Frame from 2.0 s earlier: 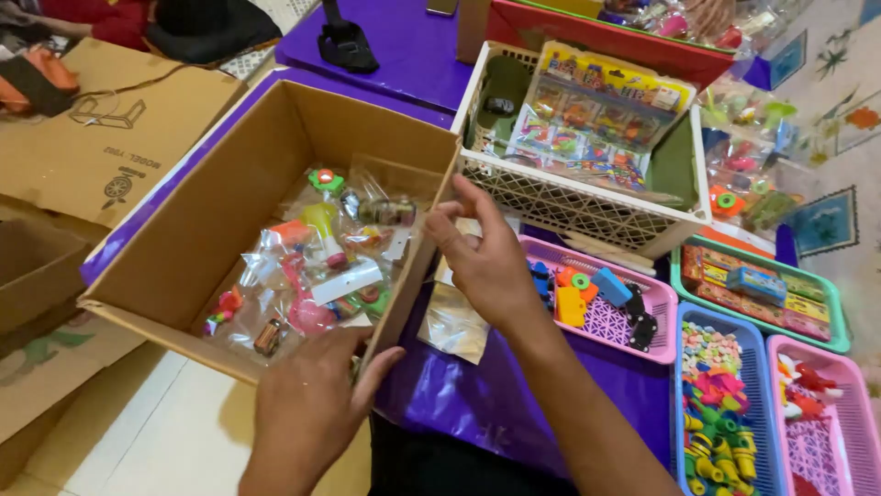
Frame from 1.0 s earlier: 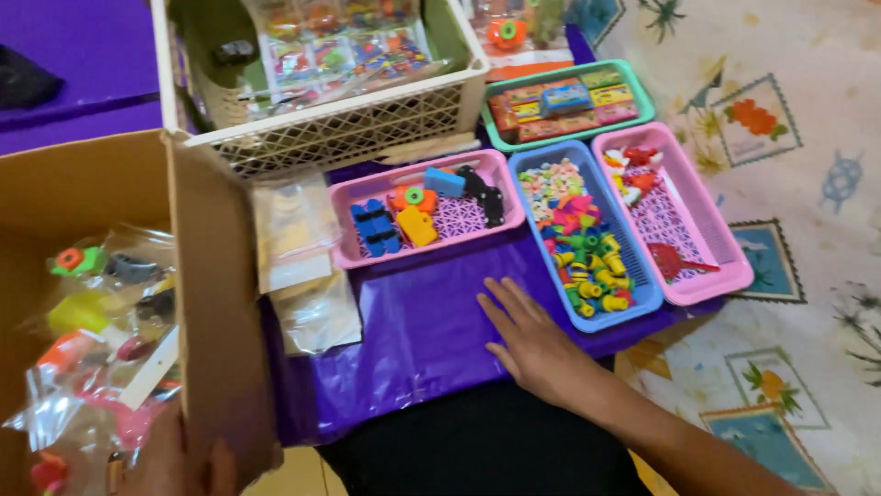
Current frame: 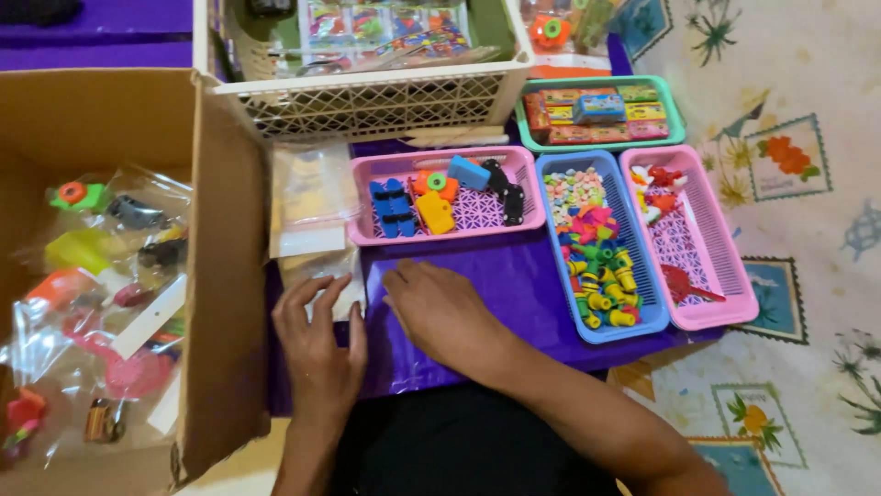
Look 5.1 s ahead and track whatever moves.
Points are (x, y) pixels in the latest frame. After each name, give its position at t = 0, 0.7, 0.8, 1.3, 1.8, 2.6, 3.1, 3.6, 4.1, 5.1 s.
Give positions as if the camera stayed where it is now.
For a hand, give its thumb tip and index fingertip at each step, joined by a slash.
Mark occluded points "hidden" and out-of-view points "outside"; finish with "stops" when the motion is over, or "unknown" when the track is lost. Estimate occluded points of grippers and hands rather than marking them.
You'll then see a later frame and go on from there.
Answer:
left hand: (352, 303)/(344, 278) (360, 289)/(342, 263) (367, 299)/(341, 267) (369, 295)/(342, 263) (363, 294)/(330, 261) (363, 300)/(335, 267) (363, 298)/(336, 268) (365, 297)/(338, 265) (363, 297)/(337, 263) (364, 261)/(322, 219)
right hand: (386, 300)/(391, 288) (400, 316)/(405, 305) (398, 312)/(395, 299) (396, 322)/(393, 304) (327, 239)/(321, 233) (319, 233)/(320, 217) (316, 229)/(318, 225) (313, 219)/(318, 220) (321, 221)/(324, 216) (312, 204)/(306, 201)

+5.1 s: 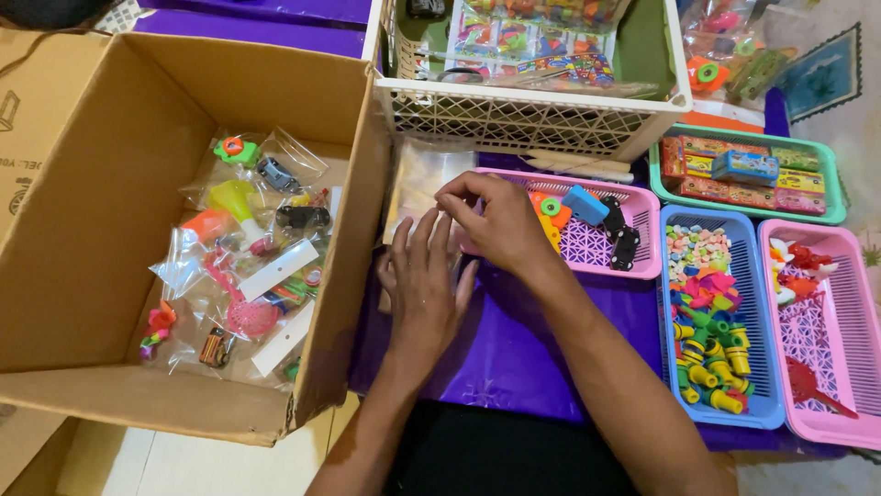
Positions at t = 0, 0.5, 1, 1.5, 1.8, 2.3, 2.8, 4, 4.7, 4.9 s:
small clear plastic bag: (438, 190) (511, 208) (544, 295) (543, 332) (539, 338) (541, 337) (549, 320) (517, 328) (523, 328) (527, 336)
left hand: (472, 266)/(449, 219) (470, 258)/(440, 222) (543, 322)/(541, 283) (556, 328)/(544, 316) (553, 318)/(554, 313) (544, 325)/(541, 308) (530, 318)/(501, 277) (537, 320)/(548, 306) (570, 338)/(569, 320) (522, 310)/(537, 287)
right hand: (442, 202)/(437, 198) (542, 184)/(530, 179) (600, 283)/(591, 275) (588, 323)/(589, 315) (599, 318)/(586, 315) (590, 327)/(582, 322) (609, 328)/(599, 311) (535, 385)/(543, 329) (551, 378)/(532, 346) (538, 384)/(528, 340)

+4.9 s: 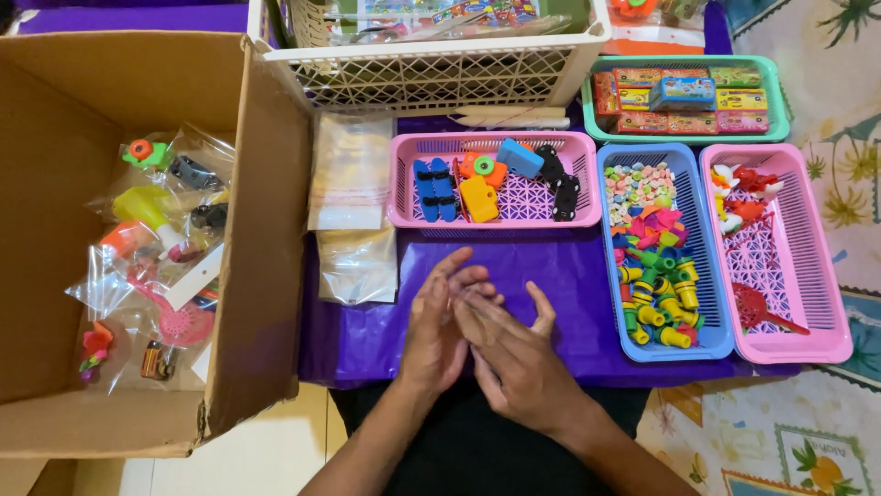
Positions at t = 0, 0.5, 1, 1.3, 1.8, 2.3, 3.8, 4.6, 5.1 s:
small clear plastic bag: (465, 303) (467, 314) (472, 311) (452, 307) (458, 301) (458, 298) (451, 285) (465, 272) (465, 272)
yellow toy camera: (478, 198) (478, 198) (478, 198) (478, 198) (478, 198) (478, 198) (480, 190) (526, 242) (517, 299)
left hand: (444, 278)/(467, 251) (470, 290)/(474, 268) (481, 297)/(484, 274) (461, 284)/(468, 273) (440, 275)/(456, 258) (450, 300)/(406, 259) (458, 311)/(455, 255) (480, 307)/(439, 242) (512, 330)/(502, 280)
right hand: (478, 350)/(454, 309) (469, 357)/(443, 323) (470, 356)/(453, 335) (468, 358)/(456, 308) (482, 345)/(475, 338) (513, 319)/(491, 320) (482, 200)/(493, 175) (537, 245)/(548, 218) (527, 318)/(544, 271)

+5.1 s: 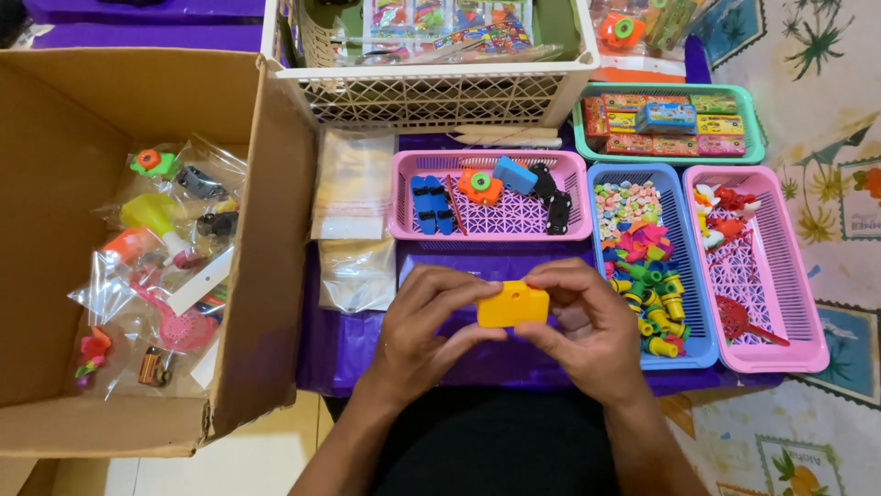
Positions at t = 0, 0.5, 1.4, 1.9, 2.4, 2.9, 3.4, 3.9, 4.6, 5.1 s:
yellow toy camera: (512, 306) (520, 320) (533, 326) (529, 338) (521, 337) (514, 334) (519, 336) (522, 334) (525, 325) (516, 321)
left hand: (507, 335)/(498, 288) (510, 348)/(503, 295) (516, 332)/(514, 313) (507, 339)/(510, 326) (503, 354)/(493, 291) (500, 350)/(490, 286) (505, 350)/(493, 289) (508, 348)/(495, 294) (511, 339)/(502, 299) (499, 335)/(485, 290)
right hand: (521, 325)/(537, 280) (522, 356)/(540, 298) (532, 338)/(548, 312) (542, 347)/(546, 326) (536, 373)/(547, 318) (522, 355)/(519, 317) (525, 354)/(518, 319) (531, 351)/(523, 323) (531, 340)/(533, 308) (520, 336)/(519, 305)

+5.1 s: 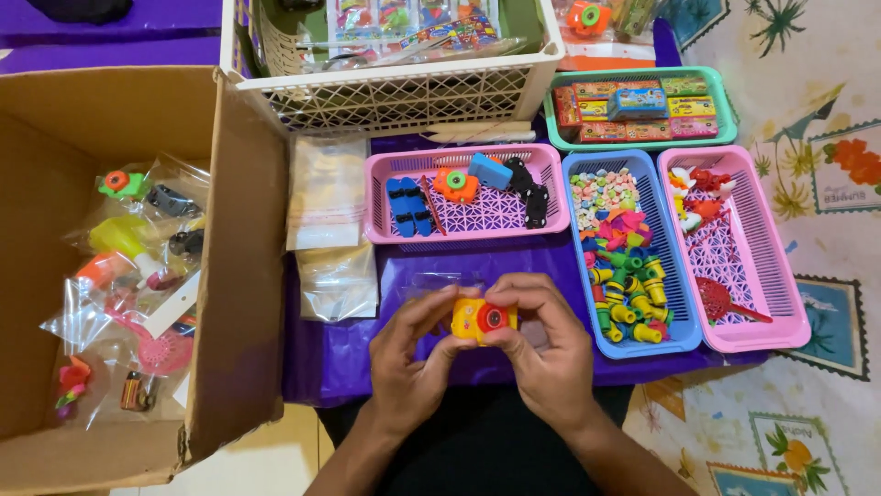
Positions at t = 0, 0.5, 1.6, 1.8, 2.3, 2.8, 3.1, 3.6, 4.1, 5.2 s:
left hand: (472, 335)/(454, 290) (474, 335)/(451, 283) (476, 333)/(445, 268) (473, 336)/(444, 269) (477, 335)/(447, 271) (475, 336)/(442, 265) (477, 343)/(484, 275) (449, 296)/(470, 286) (492, 343)/(486, 288) (492, 343)/(484, 293)
right hand: (490, 335)/(490, 303) (500, 336)/(488, 305) (489, 335)/(503, 306) (488, 337)/(502, 308) (488, 338)/(503, 312) (490, 339)/(506, 313) (483, 331)/(505, 315) (487, 326)/(480, 293) (510, 313)/(506, 306) (511, 321)/(507, 307)

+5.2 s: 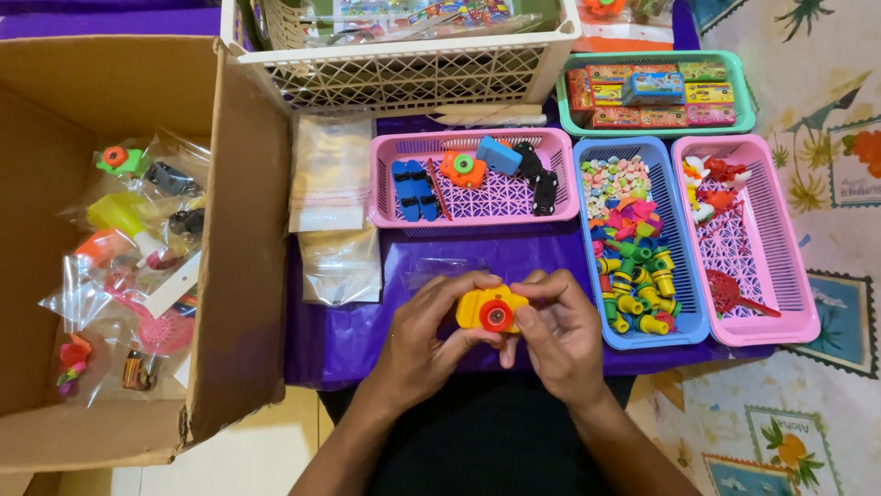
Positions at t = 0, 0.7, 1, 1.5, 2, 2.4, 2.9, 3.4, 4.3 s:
yellow toy camera: (491, 311) (495, 317) (497, 320) (499, 331) (490, 339) (505, 303) (470, 304) (465, 306) (484, 334)
left hand: (499, 334)/(492, 282) (485, 329)/(483, 306) (485, 325)/(483, 304) (497, 340)/(494, 318) (480, 330)/(495, 309) (498, 351)/(488, 295) (451, 315)/(452, 294) (446, 316)/(448, 295) (460, 339)/(463, 325)
right hand: (520, 312)/(516, 297) (512, 330)/(515, 309) (516, 332)/(515, 314) (513, 335)/(513, 323) (505, 332)/(494, 298) (506, 307)/(508, 282) (481, 314)/(479, 288) (476, 314)/(480, 289) (500, 344)/(504, 325)

